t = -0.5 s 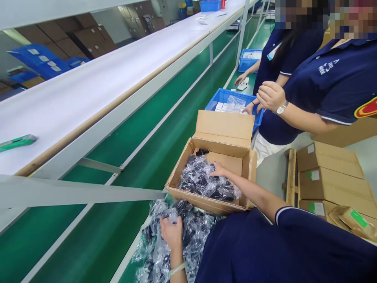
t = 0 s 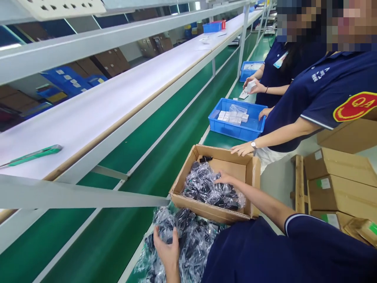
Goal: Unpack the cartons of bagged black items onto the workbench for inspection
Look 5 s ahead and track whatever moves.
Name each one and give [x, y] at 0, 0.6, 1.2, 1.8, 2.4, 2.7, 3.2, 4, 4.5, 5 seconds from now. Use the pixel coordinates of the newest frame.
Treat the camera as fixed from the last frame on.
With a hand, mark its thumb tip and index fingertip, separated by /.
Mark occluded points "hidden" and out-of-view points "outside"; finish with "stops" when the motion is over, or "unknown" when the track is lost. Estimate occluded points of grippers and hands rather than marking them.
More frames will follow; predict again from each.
bagged black adapter: [213, 181] [198, 209] [178, 235] hidden hidden hidden hidden hidden hidden hidden
bagged black adapter: hidden hidden [216, 184] [179, 233] hidden hidden hidden hidden hidden hidden
bagged black adapter: hidden hidden hidden [224, 192] [207, 198] [179, 224] [165, 233] hidden hidden hidden
bagged black adapter: hidden hidden hidden hidden hidden hidden hidden [222, 194] [224, 187] [204, 200]
left hand: [173, 228]/[156, 225] [193, 205]/[198, 198] [186, 234]/[165, 232] [179, 228]/[173, 220] [203, 215]/[197, 203] [184, 222]/[180, 217] [175, 234]/[167, 228] [191, 235]/[170, 231] [201, 223]/[184, 213] [209, 210]/[200, 198]
right hand: [214, 183]/[217, 173] [204, 209]/[197, 193] [220, 186]/[218, 177] [228, 199]/[218, 180] [215, 199]/[210, 193] [220, 190]/[218, 183] [234, 205]/[232, 197] [224, 203]/[221, 189] [220, 189]/[221, 192] [214, 216]/[210, 190]

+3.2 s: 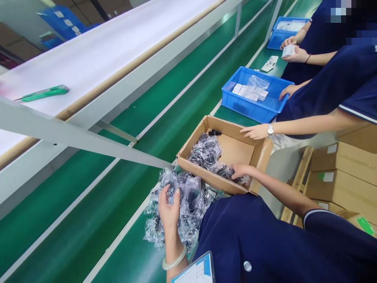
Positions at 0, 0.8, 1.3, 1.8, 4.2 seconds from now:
bagged black adapter: hidden [224, 168] [228, 160] [208, 168] hidden
left hand: [178, 190]/[171, 185] [190, 195]/[173, 190] [202, 187]/[187, 177] [211, 176]/[204, 166] [210, 158]/[203, 148]
right hand: [233, 178]/[233, 172] [225, 176]/[223, 163] [223, 162]/[224, 165] [215, 182]/[214, 161] unknown

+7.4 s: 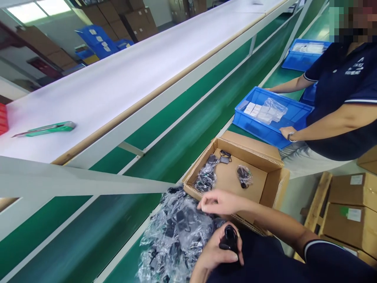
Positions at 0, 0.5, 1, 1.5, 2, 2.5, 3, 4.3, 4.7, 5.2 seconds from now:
black power adapter with cord: [229, 239] [225, 234] [225, 236] [226, 239] [225, 238] [230, 246] [216, 236] [219, 233] [216, 235] [221, 232]
small clear plastic bag: hidden hidden [223, 171] [226, 174] [228, 175] [206, 198] hidden hidden hidden hidden
left hand: [236, 262]/[235, 240] [233, 254]/[232, 235] [234, 254]/[232, 234] [235, 256]/[232, 237] [234, 257]/[230, 237] [241, 272]/[238, 247] [224, 247]/[221, 233] [197, 220]/[196, 222] [208, 236]/[209, 236] [171, 244]/[171, 242]
right hand: [203, 205]/[203, 205] [210, 187]/[210, 183] [220, 178]/[225, 166] [232, 179]/[229, 176] [229, 169]/[230, 171] [204, 195]/[205, 197] [231, 178]/[230, 178] [220, 240]/[215, 237] [210, 229]/[208, 229] [218, 183]/[219, 182]

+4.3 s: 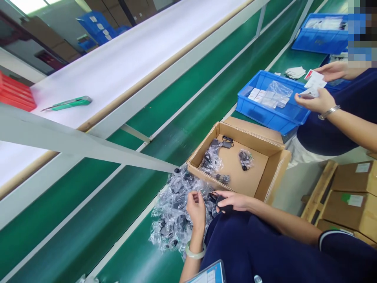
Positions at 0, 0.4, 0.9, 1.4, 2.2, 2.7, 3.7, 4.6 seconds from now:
black power adapter with cord: [219, 201] [216, 204] [221, 201] [221, 201] [220, 200] [219, 203] [216, 214] [206, 212]
empty clear plastic bag: hidden hidden [214, 159] [217, 154] [168, 206] [166, 210] [191, 210] [200, 212]
left hand: [200, 193]/[199, 195] [208, 203]/[210, 204] [177, 206]/[177, 207] [197, 195]/[196, 193] [162, 215]/[160, 218] [162, 224]/[160, 225] [179, 209]/[181, 215] [199, 218]/[198, 232]
right hand: [219, 205]/[215, 204] [211, 198]/[209, 199] [219, 163]/[221, 163] [222, 155]/[223, 158] [222, 209]/[221, 200] [221, 196]/[221, 199] [213, 208]/[206, 204] [202, 214]/[202, 207]

